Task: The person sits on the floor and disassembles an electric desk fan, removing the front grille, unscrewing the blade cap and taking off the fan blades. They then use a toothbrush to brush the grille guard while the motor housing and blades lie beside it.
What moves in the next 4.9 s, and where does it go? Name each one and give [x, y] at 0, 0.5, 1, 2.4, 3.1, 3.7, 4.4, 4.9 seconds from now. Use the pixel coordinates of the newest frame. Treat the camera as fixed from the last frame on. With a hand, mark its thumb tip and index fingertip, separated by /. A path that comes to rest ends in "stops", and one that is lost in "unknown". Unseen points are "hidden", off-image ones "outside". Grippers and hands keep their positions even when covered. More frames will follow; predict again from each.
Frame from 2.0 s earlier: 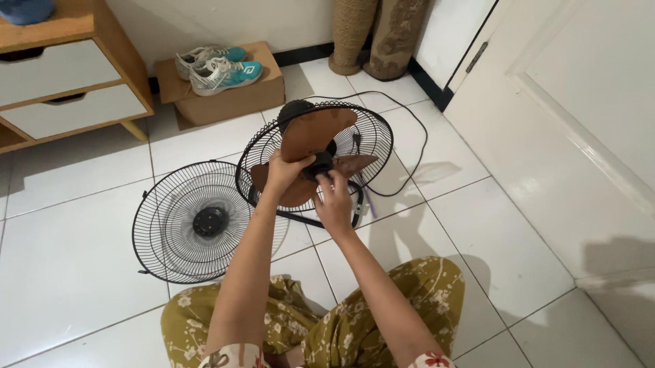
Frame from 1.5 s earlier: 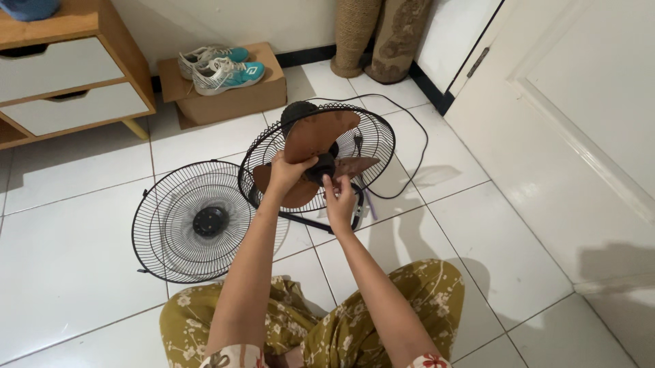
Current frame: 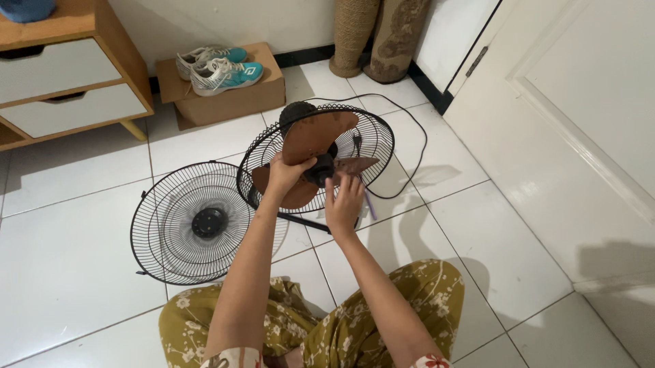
right hand: [325, 177]/[335, 171] [319, 185]/[327, 173] [328, 180]/[335, 174] [329, 189]/[323, 173] [334, 172]/[333, 184] [321, 186]/[334, 168] [339, 169]/[336, 177] [321, 185]/[324, 166]

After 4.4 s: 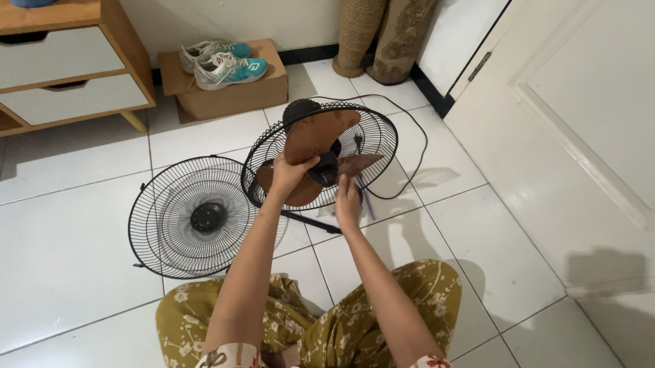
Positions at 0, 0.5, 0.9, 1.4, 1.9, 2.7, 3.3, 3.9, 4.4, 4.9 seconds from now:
small black blade cap: [327, 178] [326, 178] [327, 178] [328, 179] [331, 179] [288, 228] [225, 226] [226, 232] hidden hidden
left hand: [320, 155]/[313, 149] [321, 155]/[314, 150] [321, 155]/[312, 148] [321, 155]/[312, 150] [321, 155]/[314, 149] [313, 162]/[305, 154] [221, 230]/[213, 218] [223, 229]/[218, 221] [218, 223]/[204, 211] [300, 186]/[280, 183]
right hand: [339, 167]/[336, 175] [321, 184]/[325, 165] [329, 167]/[328, 174] [331, 171]/[345, 164] [317, 175]/[336, 170] [268, 222]/[273, 210] [218, 230]/[223, 209] [224, 230]/[219, 213] [225, 230]/[222, 209] [336, 187]/[348, 186]

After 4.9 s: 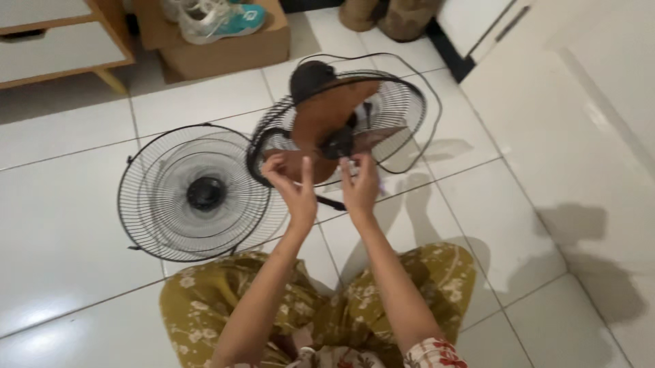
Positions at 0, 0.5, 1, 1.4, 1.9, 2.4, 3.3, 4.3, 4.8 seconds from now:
copper three-blade fan propeller: [337, 141] [333, 142] [330, 141] [327, 140] [326, 140] [328, 155] [196, 199] [207, 196] [196, 192]
left hand: [305, 159]/[283, 156] [280, 143]/[284, 123] [279, 143]/[288, 125] [313, 131]/[326, 105] [322, 119]/[328, 93] [324, 121]/[329, 100] [187, 226]/[194, 211] [208, 214]/[203, 206] [224, 186]/[210, 168]
right hand: [342, 160]/[355, 159] [299, 142]/[338, 132] [304, 142]/[348, 120] [304, 145]/[336, 112] [304, 146]/[336, 113] [308, 160]/[337, 131] [205, 214]/[187, 168] [211, 215]/[202, 177] [297, 192]/[308, 176]

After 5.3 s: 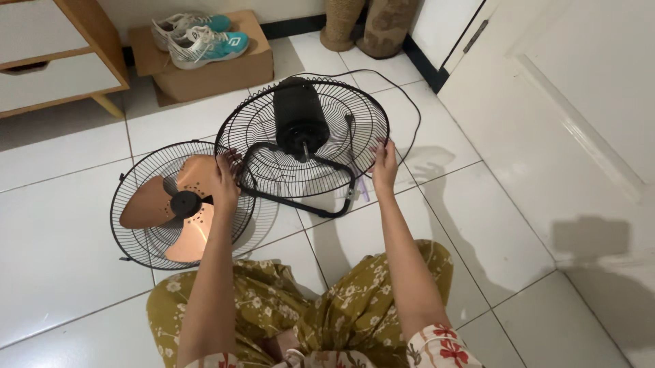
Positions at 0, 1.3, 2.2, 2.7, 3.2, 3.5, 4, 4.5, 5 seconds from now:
left hand: [216, 146]/[237, 142] [293, 96]/[299, 83] [291, 97]/[301, 85] [290, 100]/[299, 85] stops
right hand: [380, 136]/[379, 130] [290, 148]/[307, 131] [305, 133]/[330, 135] [298, 150]/[315, 132] [302, 153]/[314, 131] [307, 153]/[309, 130] [302, 139]/[320, 137] [326, 141]/[321, 145] [305, 137]/[321, 142]

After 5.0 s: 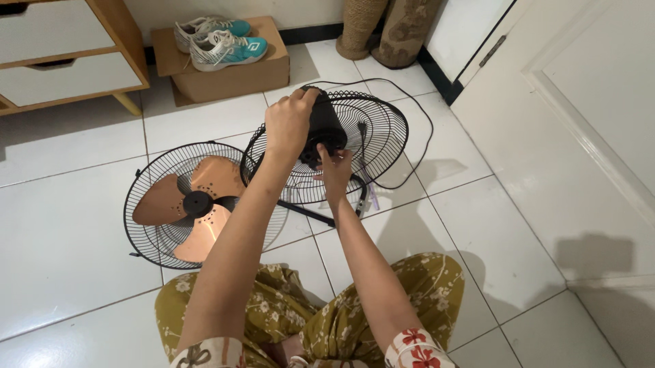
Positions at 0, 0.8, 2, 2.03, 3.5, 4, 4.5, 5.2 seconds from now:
left hand: [302, 108]/[312, 93] [302, 107]/[311, 92] [302, 107]/[309, 80] [299, 111]/[300, 81] [252, 154]/[258, 158] [252, 155]/[259, 159] [252, 154]/[261, 156] [260, 164]/[260, 158]
right hand: [318, 143]/[333, 149] [310, 141]/[333, 137] [316, 141]/[334, 145] [314, 141]/[333, 143] [318, 159]/[321, 142] [311, 144]/[335, 142] [322, 158]/[315, 144] [318, 160]/[316, 141]

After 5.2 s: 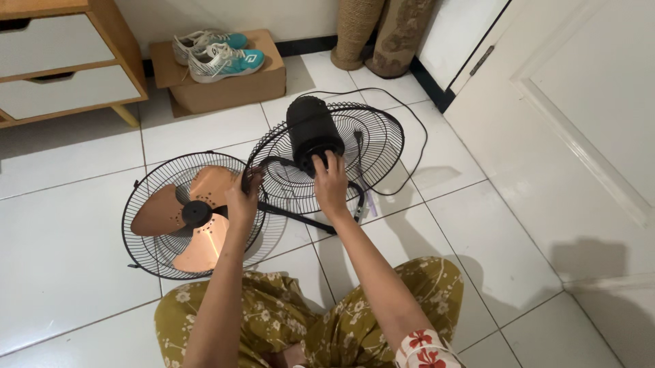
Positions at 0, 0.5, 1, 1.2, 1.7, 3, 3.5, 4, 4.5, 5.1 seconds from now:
black ring lock nut: [322, 160] [323, 161] [326, 161] [322, 160] [326, 161] [324, 160] [323, 161] [323, 162] [323, 184] [225, 225]
black fan body with rear wire grille: [318, 148] [318, 148] [318, 148] [317, 148] [317, 149] [317, 148] [318, 147] [316, 147] [317, 147] [342, 145]
left hand: [258, 173]/[258, 167] [258, 175]/[260, 168] [257, 175]/[258, 170] [257, 177]/[258, 170] [257, 177]/[258, 170] [258, 176]/[258, 170] [259, 177]/[258, 171] [257, 178]/[258, 172] [260, 177]/[255, 170] [280, 253]/[277, 242]
right hand: [316, 168]/[313, 150] [308, 153]/[331, 148] [317, 153]/[333, 154] [309, 154]/[329, 150] [315, 153]/[339, 150] [312, 149]/[331, 151] [310, 159]/[332, 147] [308, 158]/[330, 154] [308, 188]/[328, 174] [215, 235]/[214, 211]

